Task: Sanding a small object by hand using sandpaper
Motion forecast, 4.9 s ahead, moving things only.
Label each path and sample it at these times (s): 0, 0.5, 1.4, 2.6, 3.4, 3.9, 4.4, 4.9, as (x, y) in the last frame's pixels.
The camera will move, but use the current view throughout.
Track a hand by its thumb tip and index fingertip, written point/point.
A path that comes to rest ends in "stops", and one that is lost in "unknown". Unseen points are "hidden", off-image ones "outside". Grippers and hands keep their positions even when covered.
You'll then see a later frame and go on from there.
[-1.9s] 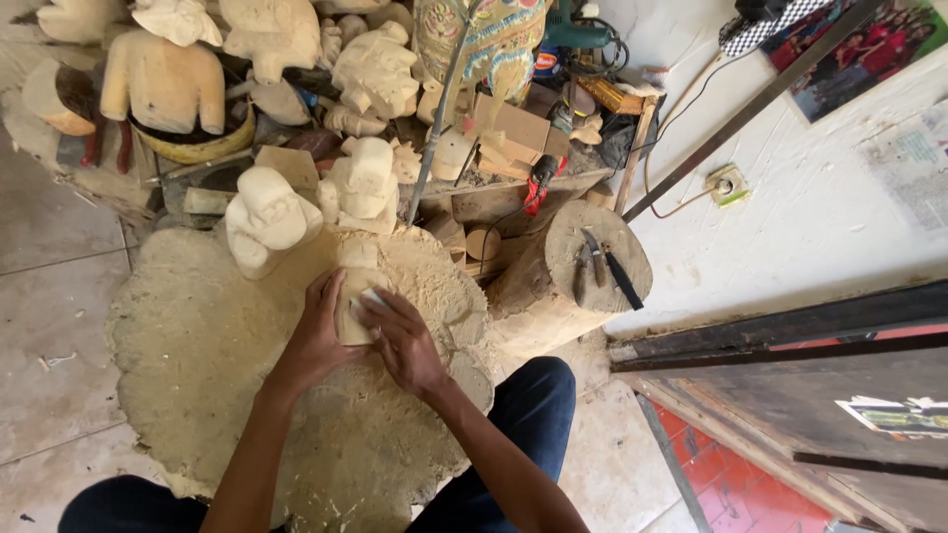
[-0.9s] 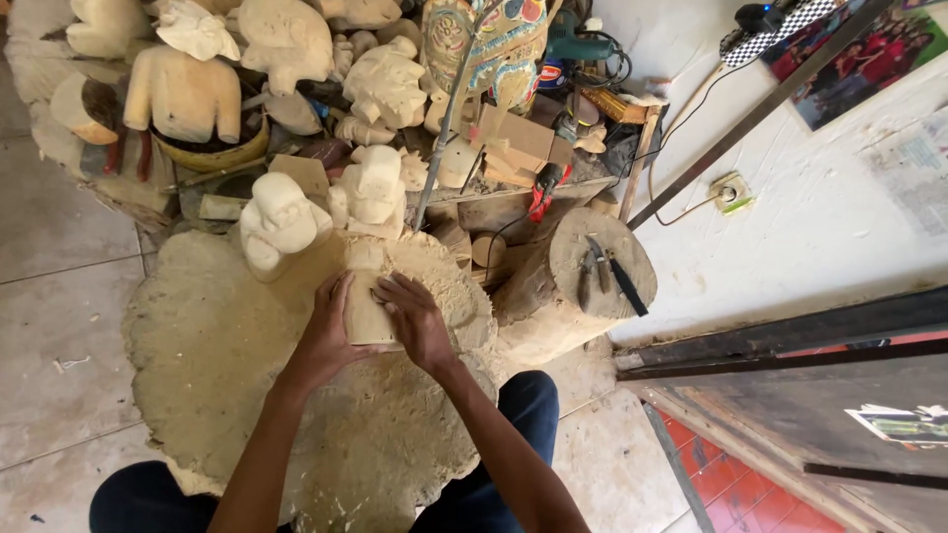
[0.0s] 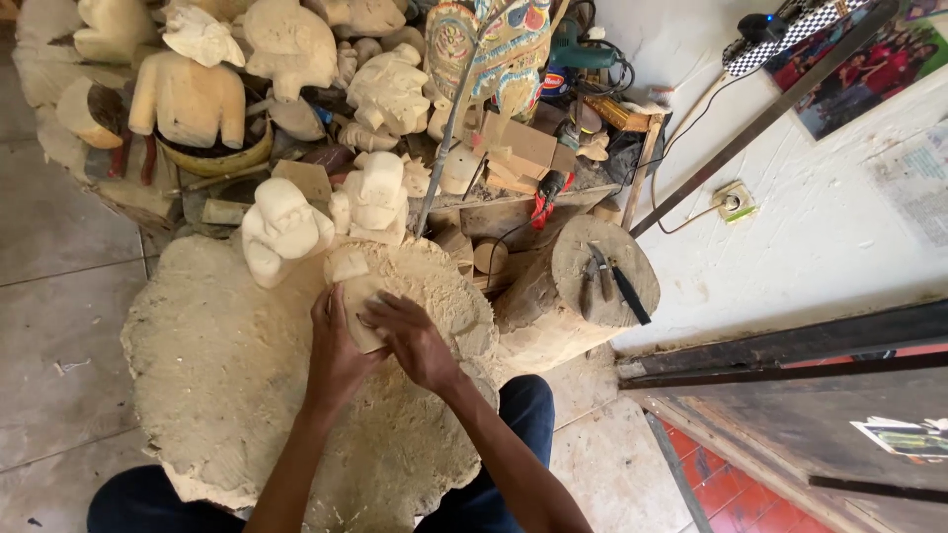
small piece of sandpaper: (370, 306) (366, 305) (350, 290) (357, 290) (344, 282) (349, 281) (347, 278) (364, 287)
left hand: (396, 347)/(343, 284) (373, 364)/(334, 303) (351, 314)/(353, 293) (352, 312)/(369, 290) (340, 299)/(353, 283) (341, 297)/(357, 286) (336, 294)/(348, 282) (352, 307)/(369, 297)
right hand: (374, 330)/(361, 318) (381, 320)/(371, 318) (365, 367)/(394, 277) (362, 344)/(395, 285) stops

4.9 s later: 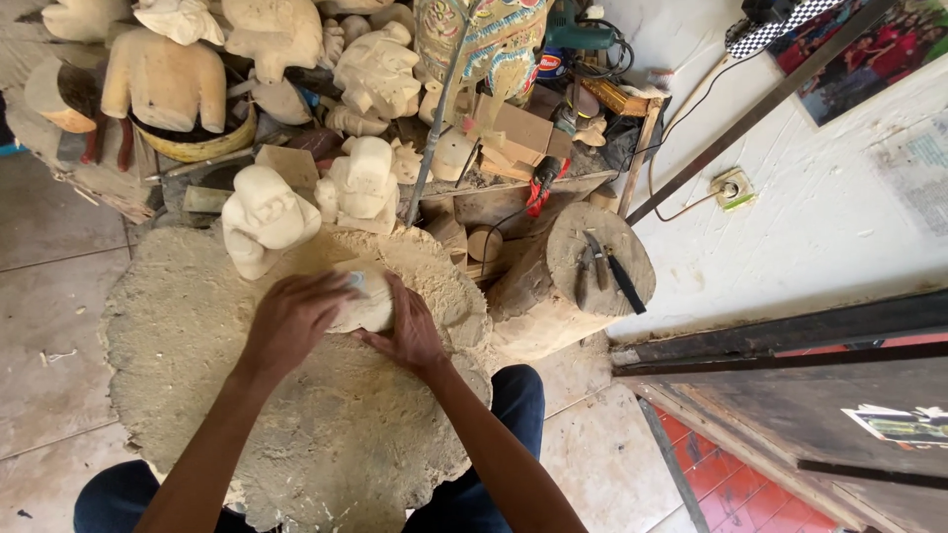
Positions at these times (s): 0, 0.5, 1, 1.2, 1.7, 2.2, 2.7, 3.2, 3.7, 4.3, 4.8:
small piece of sandpaper: (353, 280) (364, 289) (364, 294) (360, 289) (365, 294) (355, 284) (340, 273) (346, 272) (360, 269) (360, 273) (340, 275)
left hand: (341, 301)/(358, 290) (358, 317)/(362, 307) (354, 322)/(366, 310) (348, 313)/(363, 306) (364, 329)/(369, 309) (352, 308)/(357, 302) (340, 292)/(343, 285) (344, 286)/(351, 279) (354, 283)/(365, 281) (349, 291)/(354, 285) (330, 295)/(338, 290)

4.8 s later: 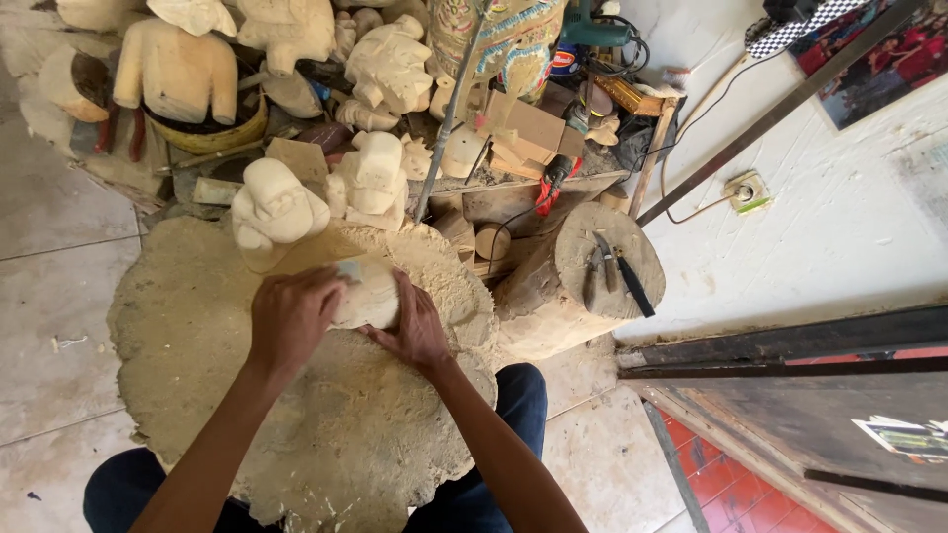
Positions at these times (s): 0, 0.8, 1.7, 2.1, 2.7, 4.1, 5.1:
left hand: (337, 291)/(345, 286) (344, 286)/(350, 277) (337, 286)/(340, 284) (345, 299)/(353, 292) (333, 297)/(338, 292) (355, 286)/(365, 287) (357, 293)/(360, 299)

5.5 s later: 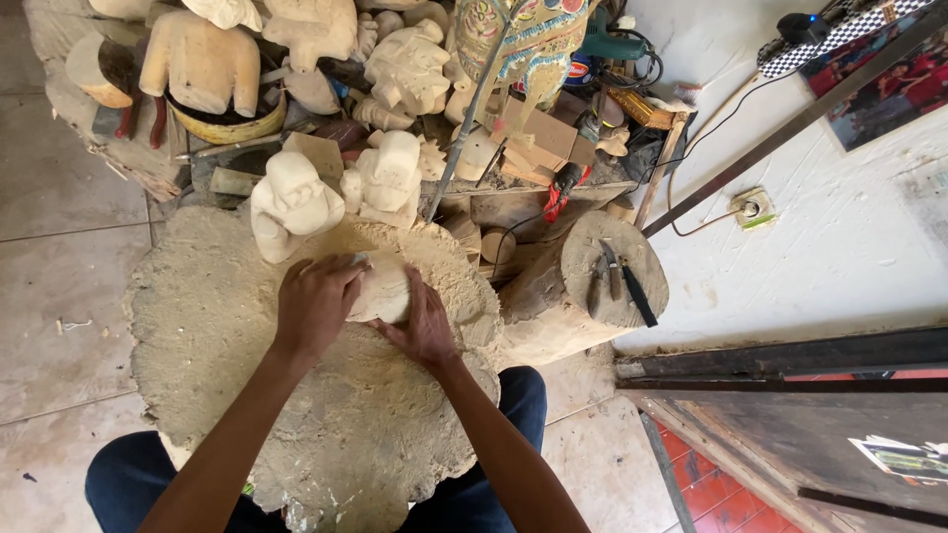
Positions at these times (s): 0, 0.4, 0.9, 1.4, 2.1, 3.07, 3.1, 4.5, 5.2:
small piece of sandpaper: (360, 262) (359, 266) (359, 262) (363, 266) (373, 278) (357, 271) (364, 275) (351, 271) (370, 271)
left hand: (358, 275)/(367, 268) (350, 280)/(364, 271) (361, 271)/(366, 259) (359, 284)/(372, 275) (372, 298)/(388, 285) (355, 294)/(373, 285) (358, 297)/(377, 289) (347, 285)/(361, 281) (360, 285)/(375, 281)

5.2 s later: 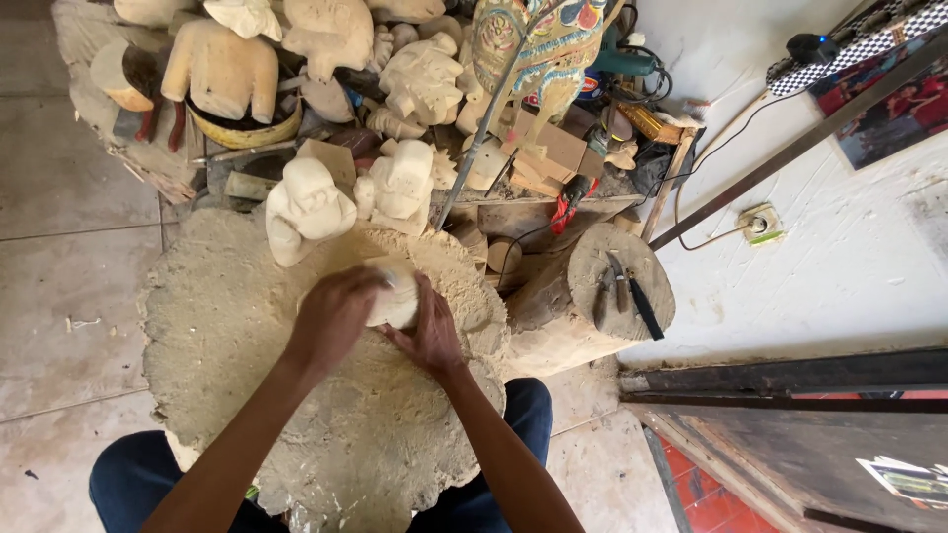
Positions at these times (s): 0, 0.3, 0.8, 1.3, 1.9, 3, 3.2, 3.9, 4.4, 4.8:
small piece of sandpaper: (382, 278) (365, 271) (360, 273) (368, 271) (379, 273) (366, 272) (367, 266) (371, 272) (374, 268) (388, 277)
left hand: (372, 291)/(387, 288) (358, 285)/(369, 279) (355, 293)/(367, 279) (364, 290)/(376, 282) (376, 295)/(391, 286) (363, 283)/(373, 276) (360, 282)/(371, 271) (361, 285)/(373, 277) (367, 281)/(377, 278) (378, 298)/(393, 290)

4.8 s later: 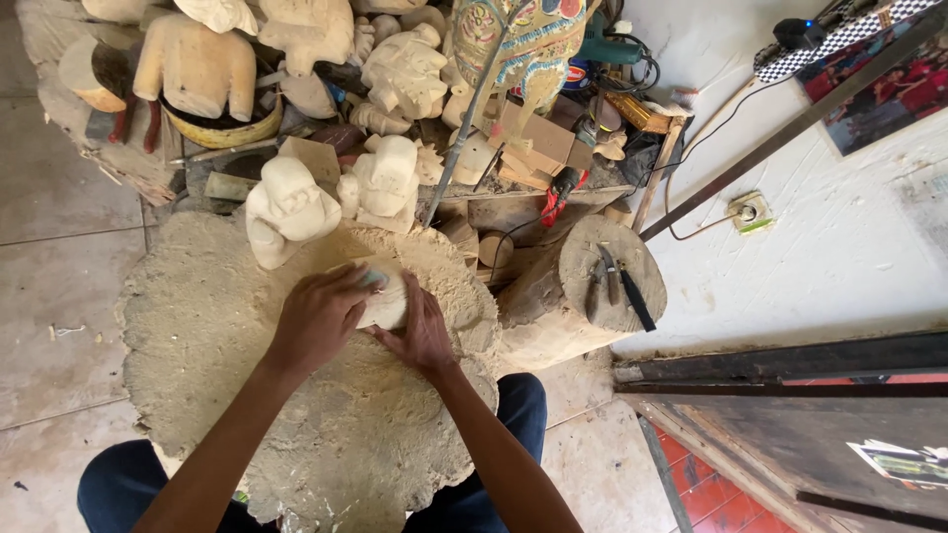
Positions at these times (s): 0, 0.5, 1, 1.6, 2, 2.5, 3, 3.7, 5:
pale carved wooden figurine: (378, 299) (377, 300) (375, 301) (372, 297) (367, 298) (368, 298) (353, 296) stops
small piece of sandpaper: (373, 278) (377, 279) (377, 280) (350, 272) (360, 290) (360, 290) (358, 297) (381, 297) (389, 292)
left hand: (364, 300)/(379, 291) (363, 298)/(380, 291) (360, 299)/(378, 291) (345, 287)/(358, 282) (375, 339)/(343, 237) (376, 343)/(335, 267) (361, 349)/(336, 278) (373, 347)/(339, 272) (372, 348)/(330, 273)
right hand: (363, 331)/(401, 273) (365, 332)/(404, 274) (364, 332)/(402, 274) (363, 333)/(401, 274) (366, 332)/(404, 273) (374, 339)/(402, 284) (355, 328)/(347, 304) (371, 321)/(359, 305) (379, 318)/(370, 290)

